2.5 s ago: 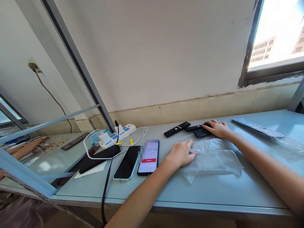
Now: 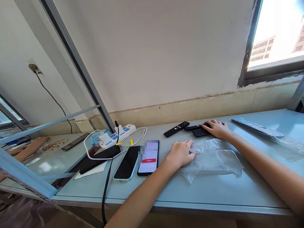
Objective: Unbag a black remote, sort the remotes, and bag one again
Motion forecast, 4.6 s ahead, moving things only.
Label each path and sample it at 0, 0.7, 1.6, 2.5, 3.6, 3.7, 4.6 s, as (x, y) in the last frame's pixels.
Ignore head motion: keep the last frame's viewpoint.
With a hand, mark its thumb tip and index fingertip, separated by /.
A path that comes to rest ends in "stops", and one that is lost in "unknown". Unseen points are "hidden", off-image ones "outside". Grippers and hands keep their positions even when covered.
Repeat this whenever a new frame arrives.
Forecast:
black remote control: (199, 127) (207, 124) (206, 123) (203, 122) stops
clear plastic sleeve bag: (199, 146) (199, 146) (195, 144) (189, 142) (185, 144) stops
left hand: (193, 152)/(191, 148) (196, 153)/(188, 143) (185, 147)/(193, 142) (184, 144)/(194, 134) (190, 143)/(190, 147) (190, 144)/(190, 147) (191, 147)/(190, 152)
right hand: (201, 126)/(202, 125) (209, 124)/(213, 124) (206, 123)/(211, 121) (206, 123)/(202, 121) stops

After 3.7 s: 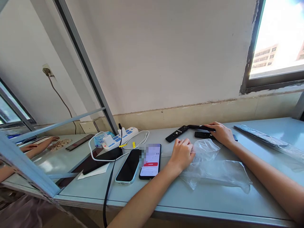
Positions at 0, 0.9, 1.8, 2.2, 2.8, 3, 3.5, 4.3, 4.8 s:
black remote control: (205, 128) (205, 127) (209, 110) (211, 116) (217, 116) (228, 103) (234, 128) (213, 135) (209, 137)
clear plastic sleeve bag: (187, 149) (186, 151) (179, 145) (172, 140) (176, 147) (175, 147) (176, 149) (172, 154) (168, 157)
left hand: (192, 149)/(192, 153) (192, 152)/(192, 157) (183, 147)/(193, 140) (190, 141)/(187, 141) (188, 145)/(187, 137) (190, 146)/(187, 139) (193, 148)/(189, 140) (201, 156)/(193, 147) (197, 154)/(190, 148)
right hand: (210, 130)/(202, 126) (209, 129)/(203, 126) (217, 112)/(207, 109) (225, 116)/(208, 117) (229, 116)/(220, 118) (231, 112)/(233, 108) (237, 114)/(237, 118) (217, 124)/(214, 127) (220, 122)/(204, 132)

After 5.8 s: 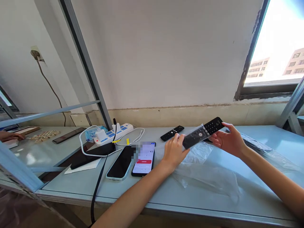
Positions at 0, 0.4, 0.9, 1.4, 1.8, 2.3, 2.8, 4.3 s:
black remote control: (199, 136) (198, 138) (191, 143) (185, 151) (181, 153) (188, 145) (186, 149) (180, 151)
clear plastic sleeve bag: (181, 144) (184, 145) (185, 145) (183, 151) (184, 152) (190, 145) (188, 149) (182, 151)
left hand: (187, 148)/(184, 138) (190, 148)/(186, 140) (185, 148)/(184, 143) (189, 154)/(188, 148) (191, 156)/(190, 150) (189, 151)/(186, 145) (194, 155)/(189, 143) (181, 150)/(173, 134)
right hand: (218, 123)/(216, 134) (214, 126)/(203, 132) (209, 139)/(196, 133) (201, 149)/(191, 144) (198, 152)/(192, 146) (204, 136)/(202, 134) (199, 150)/(203, 150) (198, 144)/(197, 145)

